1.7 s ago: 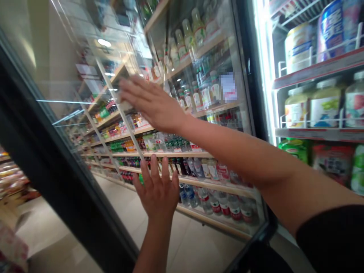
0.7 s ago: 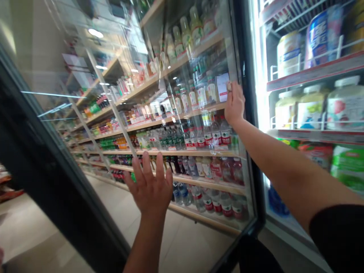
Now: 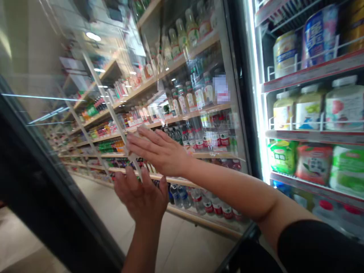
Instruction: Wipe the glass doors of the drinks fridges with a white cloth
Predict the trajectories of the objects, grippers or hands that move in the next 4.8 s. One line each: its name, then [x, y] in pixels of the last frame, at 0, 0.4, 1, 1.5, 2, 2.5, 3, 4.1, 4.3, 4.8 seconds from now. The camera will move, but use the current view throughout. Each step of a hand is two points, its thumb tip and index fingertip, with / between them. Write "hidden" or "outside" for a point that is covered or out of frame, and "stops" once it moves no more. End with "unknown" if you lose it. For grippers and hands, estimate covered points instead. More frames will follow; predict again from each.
crumpled white cloth: [132, 144] [210, 133] [189, 152] [211, 160] [202, 165] [219, 169] [209, 181] [228, 177] [204, 192] [201, 199]
black-framed glass fridge door: [149, 114] [150, 117] [152, 118] [155, 118] [156, 118] [157, 120] stops
left hand: [164, 176]/[144, 170] [165, 175]/[158, 160] [164, 176]/[154, 162] [164, 177]/[157, 161] [167, 176]/[157, 160] [166, 177]/[157, 161] [165, 177]/[156, 163] [166, 179]/[158, 164] [166, 179]/[160, 165] [164, 180]/[158, 167]
right hand: [150, 156]/[127, 147] [212, 144]/[207, 130] [194, 164]/[189, 147] [215, 166]/[211, 153] [205, 176]/[204, 160] [222, 175]/[218, 162] [213, 193]/[209, 179] [229, 185]/[229, 171] [209, 205]/[202, 192] [210, 208]/[198, 199]

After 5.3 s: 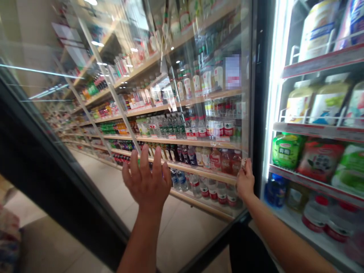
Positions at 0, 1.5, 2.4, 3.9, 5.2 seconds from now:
crumpled white cloth: [244, 164] [179, 196] [201, 200] [245, 181] [196, 182]
black-framed glass fridge door: [159, 100] [161, 112] [165, 118] [169, 125] [167, 126]
left hand: [165, 165]/[159, 149] [158, 203]/[153, 193] stops
right hand: [241, 167]/[247, 158] [188, 203]/[174, 199] [209, 204]/[197, 199] [240, 183]/[247, 170] [203, 191]/[195, 184]

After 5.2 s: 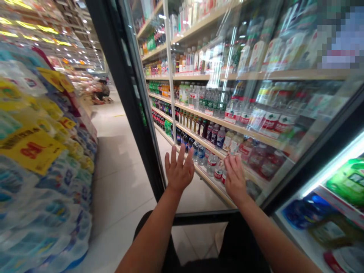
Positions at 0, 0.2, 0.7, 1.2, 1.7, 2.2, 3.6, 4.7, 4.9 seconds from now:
crumpled white cloth: [228, 159] [227, 141] [217, 130] [192, 128] [194, 136] [224, 133] [305, 108] [171, 140] [185, 115]
left hand: [190, 161]/[192, 149] [192, 161]/[196, 151] [194, 162]/[198, 151] [195, 162]/[197, 153] [194, 163]/[198, 152] [194, 162]/[198, 152] [194, 163]/[198, 153] [191, 165]/[193, 161] [193, 163]/[196, 157]
right hand: [231, 170]/[229, 159] [230, 156]/[227, 144] [220, 148]/[215, 133] [198, 144]/[187, 129] [204, 146]/[193, 133] [230, 144]/[224, 130] [299, 121]/[312, 102] [178, 153]/[164, 145] [192, 133]/[176, 120]

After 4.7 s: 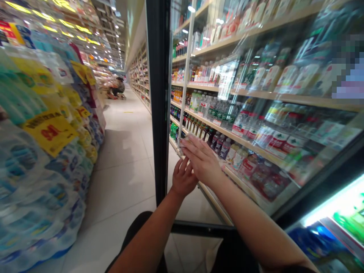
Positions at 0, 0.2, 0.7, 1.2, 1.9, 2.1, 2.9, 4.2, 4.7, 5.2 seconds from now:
crumpled white cloth: [185, 143] [203, 122] [244, 107] [290, 121] [321, 150] [310, 132] [210, 129] [279, 112] [324, 142] [297, 185]
left hand: [198, 171]/[200, 166] [199, 169]/[204, 163] stops
right hand: [189, 157]/[178, 147] [206, 139]/[196, 126] [246, 121]/[242, 102] [285, 131]/[290, 118] [308, 154]/[321, 147] [299, 138]/[314, 127] [212, 148]/[201, 138] [274, 128]/[271, 114] [316, 151]/[327, 139] [290, 186]/[302, 180]

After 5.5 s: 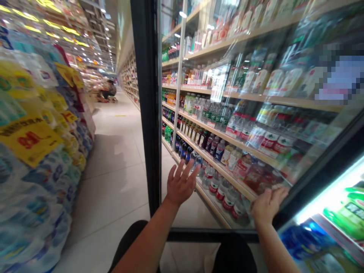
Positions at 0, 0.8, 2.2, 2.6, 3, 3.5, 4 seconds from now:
crumpled white cloth: [276, 189] [199, 202] [233, 133] [256, 142] [260, 166] [276, 156] [224, 153]
left hand: [193, 176]/[199, 167] [193, 175]/[199, 167] [193, 177]/[198, 168] [192, 176]/[198, 167] [207, 156]/[212, 141] [208, 157]/[212, 142] [207, 160]/[212, 148]
right hand: [268, 190]/[282, 185] [204, 210]/[194, 205] [231, 148]/[228, 135] [250, 156]/[251, 144] [259, 174]/[257, 164] [272, 162]/[277, 151] [225, 167]/[222, 156]

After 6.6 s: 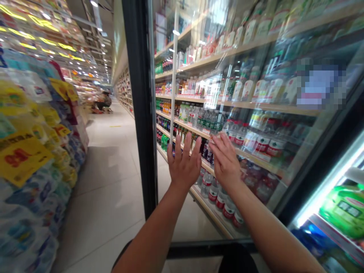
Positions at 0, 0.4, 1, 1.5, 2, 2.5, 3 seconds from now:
crumpled white cloth: [214, 140] [213, 117] [268, 130] [273, 127] [278, 124] [219, 133] [213, 107]
right hand: [215, 155]/[209, 144] [217, 133]/[213, 113] [265, 140]/[268, 125] unknown

